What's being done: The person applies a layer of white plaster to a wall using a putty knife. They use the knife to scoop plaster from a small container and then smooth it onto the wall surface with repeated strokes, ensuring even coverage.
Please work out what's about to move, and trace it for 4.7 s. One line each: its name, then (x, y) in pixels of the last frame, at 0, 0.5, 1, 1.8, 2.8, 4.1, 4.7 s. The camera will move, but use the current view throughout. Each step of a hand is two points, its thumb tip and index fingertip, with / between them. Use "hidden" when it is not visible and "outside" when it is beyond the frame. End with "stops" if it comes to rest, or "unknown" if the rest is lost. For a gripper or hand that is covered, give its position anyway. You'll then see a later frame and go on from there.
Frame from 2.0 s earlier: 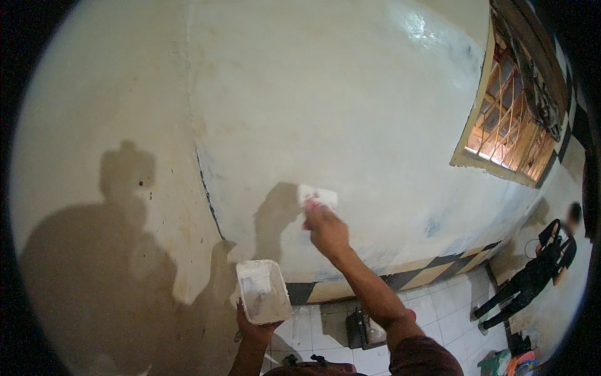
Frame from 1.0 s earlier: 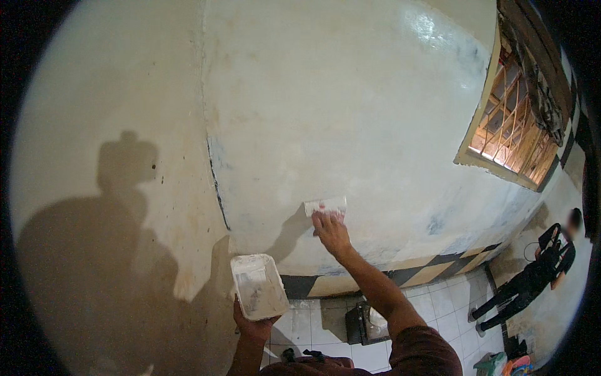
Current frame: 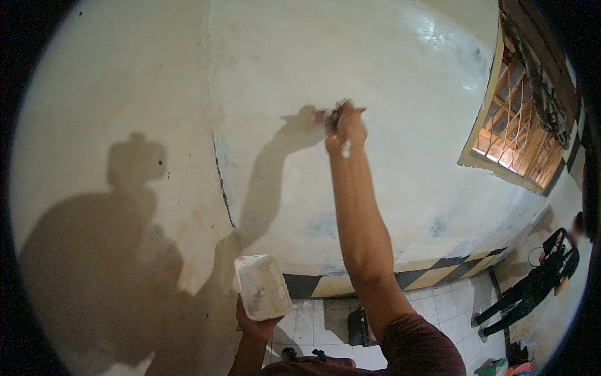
red putty knife: (338, 114) (315, 184) (293, 110) (339, 146) (232, 130) (380, 182) (396, 111)
white rectangular plastic container: (263, 287) (266, 284) (270, 283) (275, 281) (273, 288) (292, 287) (294, 287)
left hand: (235, 294)/(259, 281) (241, 292)/(264, 281) (244, 290)/(270, 277) (254, 288)/(275, 276) (251, 294)/(271, 279) (271, 293)/(292, 282) (271, 292)/(292, 281)
right hand: (341, 105)/(334, 110) (321, 174)/(316, 175) (303, 143)/(303, 136) (343, 173)/(330, 156) (243, 165)/(242, 160) (372, 198)/(372, 182) (393, 129)/(389, 118)

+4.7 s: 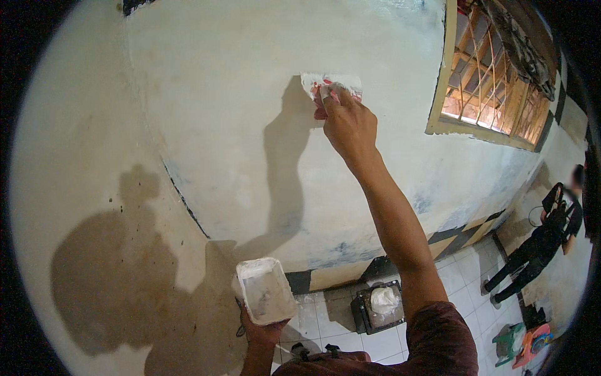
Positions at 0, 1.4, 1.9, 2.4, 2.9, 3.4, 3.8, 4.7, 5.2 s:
red putty knife: (331, 90) (387, 140) (372, 121) (277, 165) (319, 198) (305, 131) (277, 129) (306, 240) (312, 262)
white rectangular plastic container: (265, 290) (267, 286) (252, 290) (256, 286) (253, 285) (253, 284) (249, 286) (265, 262) (290, 256)
left hand: (242, 298)/(263, 285) (247, 292)/(267, 279) (230, 296)/(252, 281) (232, 293)/(255, 281) (229, 289)/(253, 278) (227, 290)/(251, 279) (226, 291)/(249, 278) (241, 270)/(263, 260) (262, 258)/(280, 252)
right hand: (331, 110)/(324, 100) (391, 157)/(392, 157) (360, 131)/(367, 129) (280, 187)/(271, 177) (327, 210)/(322, 198) (293, 156)/(295, 156) (285, 154)/(279, 153) (319, 242)/(315, 241) (321, 261)/(319, 260)

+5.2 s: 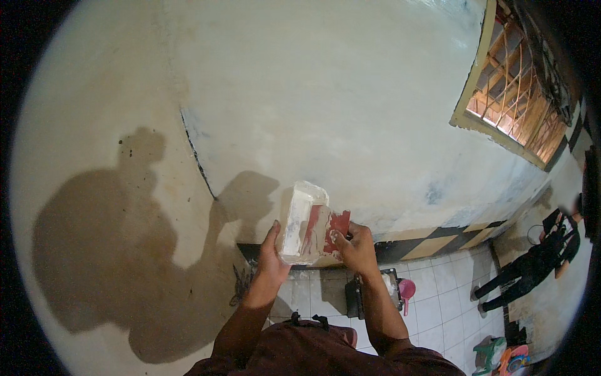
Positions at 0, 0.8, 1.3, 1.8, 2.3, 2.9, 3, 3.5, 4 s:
red putty knife: (325, 232) (349, 238) (331, 256) (302, 218) (213, 69) (215, 116) (231, 115) (236, 132) (217, 148)
white rectangular plastic container: (302, 224) (327, 235) (318, 263) (263, 249) (226, 254) (223, 263) (224, 264) (218, 267) (224, 270)
left hand: (273, 223)/(292, 219) (307, 240)/(317, 236) (298, 266)/(308, 263) (237, 258)/(259, 244) (200, 262)/(225, 247) (200, 269)/(223, 253) (200, 271)/(222, 256) (195, 276)/(214, 260) (202, 279)/(219, 263)
right hand: (335, 232)/(332, 231) (354, 241)/(350, 241) (335, 254)/(330, 254) (311, 225)/(309, 216) (237, 89)/(225, 76) (229, 139)/(217, 134) (239, 140)/(227, 133) (241, 154)/(240, 148) (233, 165)/(231, 161)

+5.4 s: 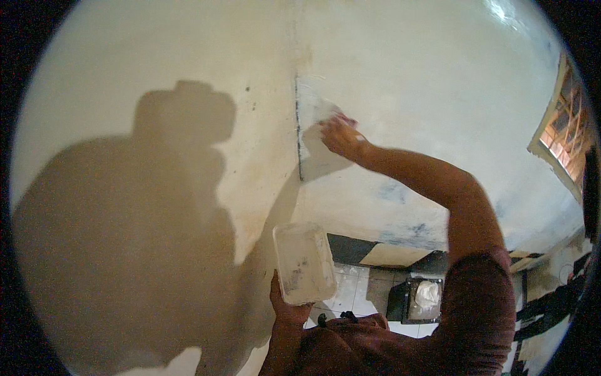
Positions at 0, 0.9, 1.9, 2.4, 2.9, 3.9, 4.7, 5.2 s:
red putty knife: (333, 120) (356, 105) (337, 104) (325, 101) (342, 96) (351, 88) (384, 125) (322, 76)
right hand: (340, 144)/(332, 136) (369, 131)/(360, 124) (326, 124)/(322, 102) (341, 120)/(330, 111) (354, 125)/(335, 109) (362, 109)/(343, 93) (395, 147)/(376, 133) (338, 100)/(324, 90)

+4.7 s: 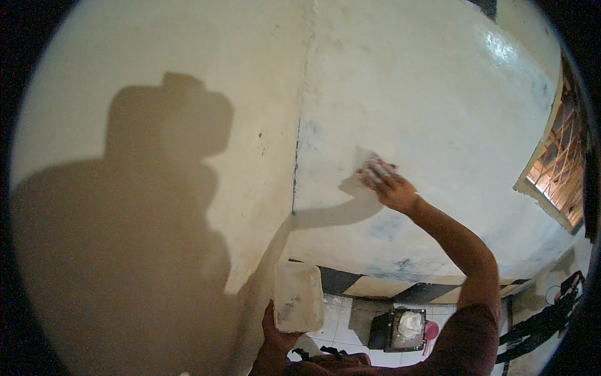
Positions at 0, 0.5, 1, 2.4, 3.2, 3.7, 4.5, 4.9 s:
red putty knife: (372, 167) (319, 118) (443, 147) (341, 119) (329, 167) (322, 193) (336, 230) (327, 231)
right hand: (381, 188)/(364, 175) (332, 143)/(320, 133) (442, 176)/(435, 157) (348, 139)/(339, 125) outside (328, 214)/(319, 200) (330, 242)/(327, 233) (343, 7)/outside

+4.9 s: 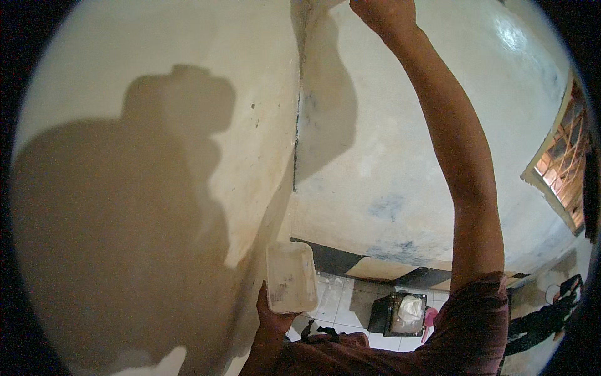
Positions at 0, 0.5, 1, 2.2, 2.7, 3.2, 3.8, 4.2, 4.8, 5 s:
red putty knife: (331, 208) (322, 210) (321, 192) (407, 230) (313, 201) (351, 200) (416, 203) (318, 186) (418, 192) (345, 175)
white rectangular plastic container: (291, 277) (283, 287) (294, 287) (322, 286) (296, 294) (307, 288) (309, 281) (304, 284) (319, 278) (313, 282)
left hand: (263, 283)/(286, 272) (260, 293)/(278, 283) (264, 293)/(287, 282) (296, 290)/(320, 281) (269, 299)/(288, 287) (285, 289)/(304, 279) (281, 282)/(306, 271) (282, 288)/(297, 277) (297, 279)/(319, 270) (285, 285)/(308, 276)
right hand: outside (310, 225)/(311, 215) (323, 201)/(316, 194) (403, 251)/(400, 241) (311, 212)/(306, 206) (347, 222)/(345, 214) (415, 221)/(408, 209) (318, 203)/(318, 199) (415, 218)/(410, 207) (351, 200)/(348, 194)

